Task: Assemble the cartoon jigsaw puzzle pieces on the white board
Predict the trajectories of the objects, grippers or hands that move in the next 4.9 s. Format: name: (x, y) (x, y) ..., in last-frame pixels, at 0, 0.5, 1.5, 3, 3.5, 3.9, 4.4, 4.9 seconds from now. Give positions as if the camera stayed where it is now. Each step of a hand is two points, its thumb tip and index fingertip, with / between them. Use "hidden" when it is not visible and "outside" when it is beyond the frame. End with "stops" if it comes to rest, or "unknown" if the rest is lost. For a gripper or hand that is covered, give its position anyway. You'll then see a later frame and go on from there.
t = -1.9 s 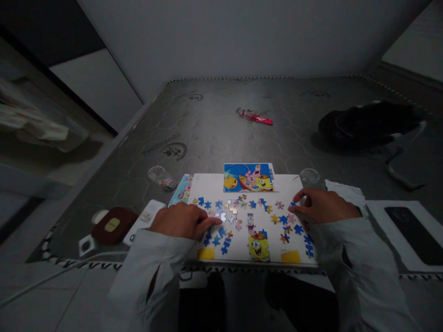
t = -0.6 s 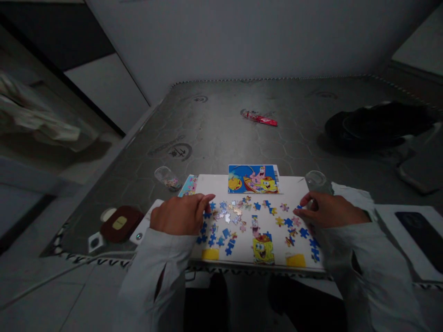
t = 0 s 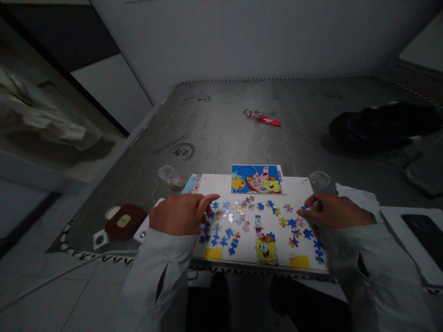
right hand: (301, 211)/(307, 210) (301, 211)/(308, 210) (303, 211)/(305, 207) (300, 207)/(302, 206) (254, 218)/(257, 217) (220, 231)/(220, 226) (220, 228)/(218, 225) (225, 227)/(222, 225)

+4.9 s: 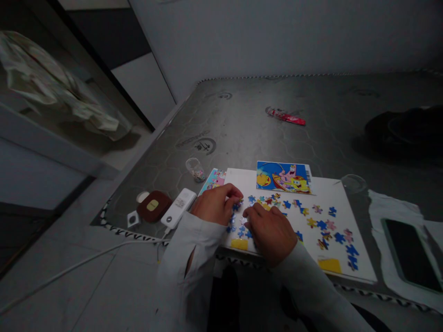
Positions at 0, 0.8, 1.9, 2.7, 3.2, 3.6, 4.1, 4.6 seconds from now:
small pink and blue jigsaw piece: hidden hidden (243, 198) (261, 191) (270, 194) (273, 194) (273, 191) (271, 185)
small blue patterned jigsaw piece: hidden hidden (244, 220) (274, 192) (277, 195) (279, 195) (279, 192) (272, 199)
left hand: (234, 199)/(239, 198) (235, 198)/(238, 197) (237, 197)/(241, 197) (261, 190)/(258, 189) (271, 193)/(267, 192) (273, 195)/(270, 195) (274, 190)/(270, 187) (275, 186)/(268, 181)
right hand: (251, 220)/(247, 218) (246, 221)/(250, 217) (246, 221)/(245, 218) (274, 193)/(273, 188) (274, 199)/(272, 194) (275, 194)/(270, 195) (275, 194)/(270, 195) (268, 201)/(273, 200)

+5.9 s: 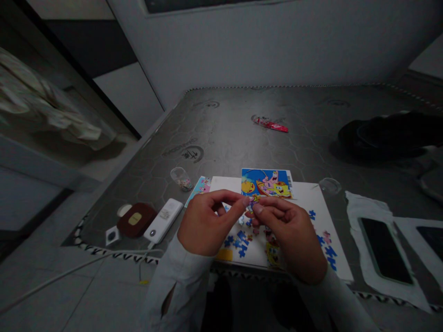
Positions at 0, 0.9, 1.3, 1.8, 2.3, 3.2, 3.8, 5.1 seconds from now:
small pink and blue jigsaw piece: (249, 200) (250, 201) (252, 201) (252, 203) (254, 204) (254, 203) (252, 204) (258, 202)
small blue patterned jigsaw piece: (255, 202) (255, 202) (257, 202) (259, 203) (260, 204) (259, 205) (258, 205) (264, 202)
left hand: (249, 199)/(245, 205) (250, 199)/(245, 205) (252, 200)/(248, 206) (253, 202)/(247, 210) (253, 202)/(248, 210) (255, 203)/(251, 203) (253, 205)/(253, 203) (261, 203)/(258, 201)
right hand: (251, 204)/(251, 204) (251, 205)/(252, 205) (253, 205)/(252, 202) (260, 203)/(252, 195) (260, 203)/(251, 196) (256, 207)/(256, 202) (257, 205)/(254, 200) (265, 201)/(261, 195)

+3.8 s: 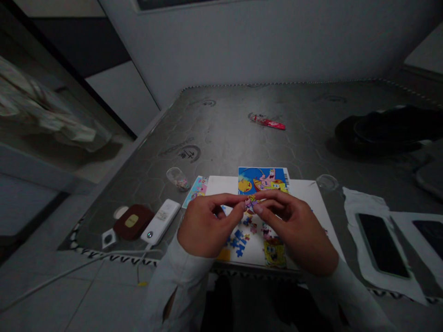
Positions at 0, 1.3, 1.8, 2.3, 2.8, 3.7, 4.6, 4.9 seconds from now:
small pink and blue jigsaw piece: (248, 203) (253, 201) (259, 206) (261, 205) (260, 209) (265, 211) stops
small blue patterned jigsaw piece: (253, 204) (260, 200) (264, 199) (265, 198) (265, 204) (271, 207) (272, 210) (273, 210)
left hand: (248, 205)/(248, 202) (256, 203)/(253, 200) (266, 208)/(253, 209) (270, 206)/(253, 210) (263, 209)/(256, 215) (274, 214)/(264, 219) (277, 224)/(270, 224) (279, 226)/(276, 226)
right hand: (251, 204)/(250, 199) (260, 200)/(257, 194) (263, 199)/(258, 190) (265, 201)/(264, 188) (265, 204)/(260, 196) (271, 203)/(269, 180) (273, 207)/(270, 183) (274, 208)/(272, 183)

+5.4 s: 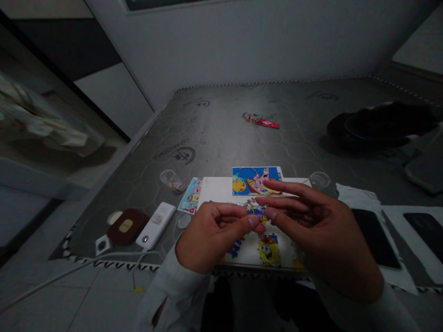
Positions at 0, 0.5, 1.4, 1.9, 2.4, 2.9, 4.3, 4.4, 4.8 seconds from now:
small pink and blue jigsaw piece: (255, 213) (256, 214) (255, 212) (254, 211) (254, 210) (253, 209) (218, 215) (220, 221) (222, 226)
small blue patterned jigsaw piece: (263, 211) (263, 211) (262, 209) (263, 208) (262, 208) (263, 208) (247, 219) (245, 222) (245, 225)
left hand: (265, 218)/(266, 232) (271, 223)/(266, 230) (265, 218)/(264, 228) (269, 218)/(265, 226) (267, 220)/(262, 221) (261, 212)/(253, 209) (213, 213)/(212, 216) (215, 218)/(214, 221) (217, 223)/(215, 225)
right hand: (265, 211)/(262, 184) (263, 208)/(261, 183) (263, 205)/(265, 180) (264, 203)/(265, 181) (263, 204)/(263, 180) (266, 204)/(264, 181) (248, 217)/(247, 213) (248, 221)/(244, 220) (250, 224)/(245, 228)

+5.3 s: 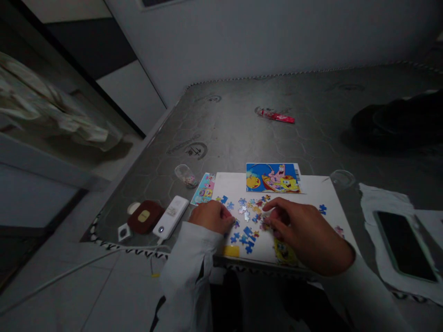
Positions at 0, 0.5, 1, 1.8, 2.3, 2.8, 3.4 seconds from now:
small pink and blue jigsaw piece: (236, 221) (255, 216) (254, 210) (235, 195) stops
small blue patterned jigsaw piece: (265, 219) (261, 215) (260, 210) (259, 217) (286, 215) (300, 221) (328, 225)
left hand: (230, 219)/(228, 220) (252, 215)/(252, 215) (250, 210)/(250, 210) (233, 195)/(228, 201) (231, 229)/(226, 230) (236, 229)/(228, 233) (247, 221)/(239, 223)
right hand: (270, 216)/(263, 213) (264, 212)/(259, 212) (263, 209)/(261, 209) (265, 215)/(261, 216) (289, 216)/(290, 219) (304, 221)/(313, 233) (337, 227)/(332, 231)

